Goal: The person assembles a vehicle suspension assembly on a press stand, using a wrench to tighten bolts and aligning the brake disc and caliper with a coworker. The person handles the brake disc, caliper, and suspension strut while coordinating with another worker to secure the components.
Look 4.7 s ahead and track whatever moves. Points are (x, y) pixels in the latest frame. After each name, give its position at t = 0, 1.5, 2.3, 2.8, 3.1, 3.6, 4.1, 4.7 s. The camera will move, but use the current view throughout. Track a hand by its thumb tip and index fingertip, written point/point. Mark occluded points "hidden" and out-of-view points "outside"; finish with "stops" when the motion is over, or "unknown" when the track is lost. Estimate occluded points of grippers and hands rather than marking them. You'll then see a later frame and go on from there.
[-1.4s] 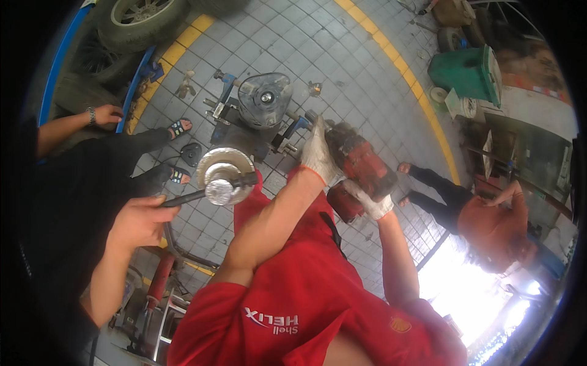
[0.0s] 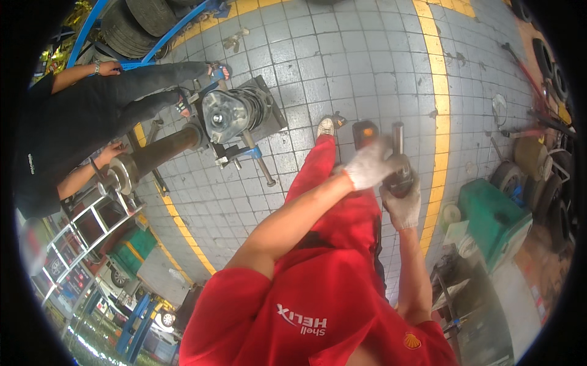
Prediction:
red cordless impact wrench: (393, 167) (408, 115) stops
small silver nut: (217, 119) hidden (221, 121) (224, 122) (225, 121) (227, 122) (223, 122) (213, 130)
left hand: (399, 159)/(389, 145) (205, 127)/(192, 123) (221, 130)/(216, 122) (226, 130)/(220, 124) (228, 128)/(222, 121) (227, 126)/(224, 121) (222, 132)/(224, 123) (216, 136)/(211, 133)
right hand: (383, 186)/(405, 168) (409, 118)/(417, 122) (311, 98)/(307, 87) (254, 115)/(255, 102) (250, 121)/(254, 105) stops

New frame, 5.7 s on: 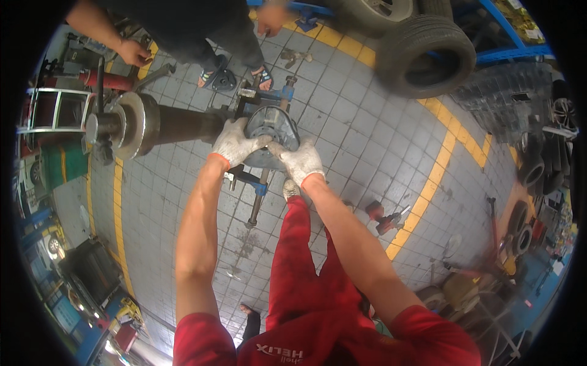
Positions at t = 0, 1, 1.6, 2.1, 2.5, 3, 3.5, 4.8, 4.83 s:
dusty gray triangular strut mount: (271, 136) (266, 137) (261, 137) (259, 137) (258, 137) (265, 132) (274, 137) stops
left hand: (271, 141)/(247, 121) (262, 139)/(257, 120) (257, 139)/(248, 119) (253, 139)/(248, 119) (252, 137)/(247, 118) (263, 138)/(236, 122) (276, 143)/(258, 134) (270, 142)/(246, 129) (270, 141)/(245, 129)
right hand: (268, 147)/(297, 144) (268, 146)/(294, 141) (264, 147)/(292, 146) (262, 147)/(288, 146) (262, 143)/(290, 144) (261, 139)/(299, 126) (271, 146)/(315, 137) (269, 144)/(306, 142) (269, 144)/(307, 141)

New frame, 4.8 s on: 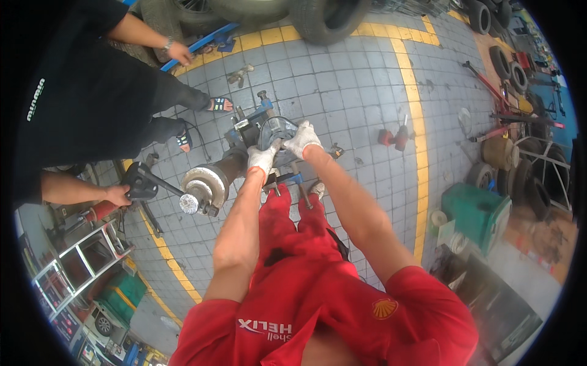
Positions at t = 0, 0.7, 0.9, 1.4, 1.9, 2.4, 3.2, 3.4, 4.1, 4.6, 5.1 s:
left hand: (280, 141)/(255, 149) (277, 141)/(257, 147) (280, 141)/(260, 147) (280, 140)/(261, 146) (277, 141)/(260, 145) (253, 140)/(260, 148) (254, 144)/(262, 150) stops
right hand: (281, 144)/(302, 123) (281, 143)/(298, 122) (284, 142)/(302, 123) (282, 142)/(300, 123) (282, 141)/(302, 121) (293, 125)/(308, 127) (304, 120)/(308, 129) (302, 119)/(306, 125) (301, 121)/(305, 130) (301, 121)/(304, 129) (291, 124)/(304, 124)

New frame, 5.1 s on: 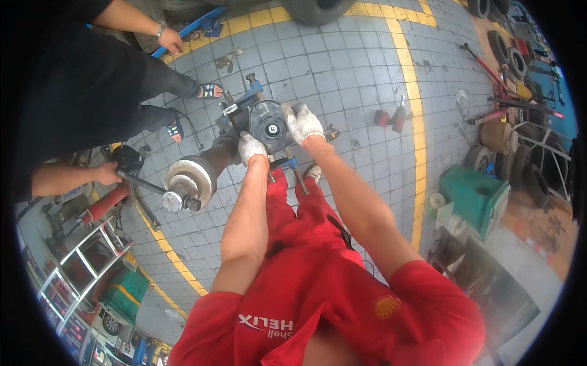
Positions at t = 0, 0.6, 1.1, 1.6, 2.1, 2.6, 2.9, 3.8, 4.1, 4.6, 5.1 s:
dusty gray triangular strut mount: (271, 126) (273, 124) (293, 126) (327, 178) (383, 208) (425, 242) (431, 243) (400, 251) (405, 247) (413, 242) (410, 245)
left hand: (241, 130)/(250, 135) (245, 128)/(255, 132) (259, 130)/(264, 133) (301, 179)/(301, 174) (315, 209)/(319, 205) (337, 239)/(341, 226) (363, 255)/(372, 236) (391, 273)/(422, 241) (386, 272)/(394, 232) (270, 156)/(274, 146) (272, 125)/(254, 111)
right hand: (282, 108)/(297, 108) (276, 125)/(301, 102) (296, 131)/(311, 110) (338, 182)/(331, 164) (384, 193)/(360, 189) (417, 220)/(395, 232) (412, 218)/(403, 244) (406, 221)/(377, 227) (406, 227)/(375, 224) (415, 227)/(389, 231) (412, 232)/(390, 229)

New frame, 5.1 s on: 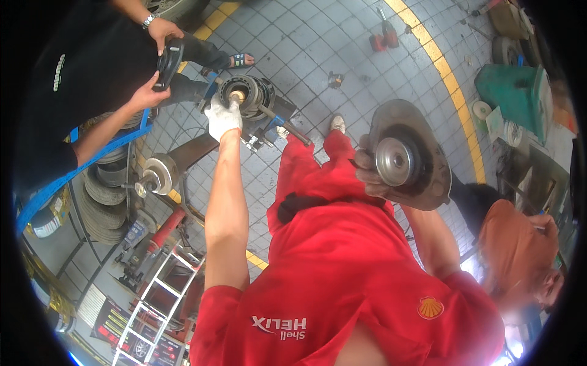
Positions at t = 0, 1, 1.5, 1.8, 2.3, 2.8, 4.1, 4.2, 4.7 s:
dusty gray triangular strut mount: (407, 156) (394, 147) (382, 144) (364, 139) (365, 153) (397, 135) (386, 145) stops
small silver nut: hidden hidden hidden hidden (271, 171) (308, 189) (319, 174) (318, 175) (306, 178)
left hand: (235, 98)/(217, 95) (256, 105)/(218, 91) (254, 134)/(254, 136) (261, 150)/(265, 145) (273, 180)/(270, 150) (304, 200)/(310, 169) (320, 189)/(317, 160) (318, 190)/(314, 161) (307, 192)/(297, 163)
right hand: (403, 137)/(364, 142) (409, 124)/(354, 131) (398, 120)/(343, 137) (379, 114)/(326, 137) (347, 128)/(311, 158) (368, 121)/(333, 143) (375, 120)/(333, 151) (373, 121)/(333, 153) (372, 124)/(331, 157)

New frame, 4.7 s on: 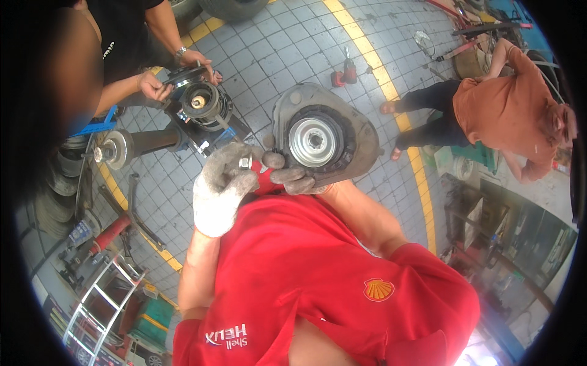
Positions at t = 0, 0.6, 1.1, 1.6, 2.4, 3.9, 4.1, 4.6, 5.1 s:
dusty gray triangular strut mount: (322, 137) (328, 136) (339, 133) (334, 150) (319, 162) (276, 137) (278, 135) (284, 127) (300, 132)
left hand: (246, 175)/(240, 149) (245, 165)/(250, 149) (256, 155)/(261, 133) (310, 190)/(330, 107) (319, 207)/(304, 140) (298, 158)/(293, 129) (302, 154)/(294, 129) (246, 123)/(261, 102) (287, 134)/(280, 92)
right hand: (308, 122)/(269, 141) (311, 126)/(273, 145) (327, 124)/(284, 145) (339, 129)/(296, 145) (322, 156)/(290, 151) (322, 132)/(323, 90) (333, 132)/(332, 94) (326, 150)/(324, 118) (330, 159)/(328, 108)

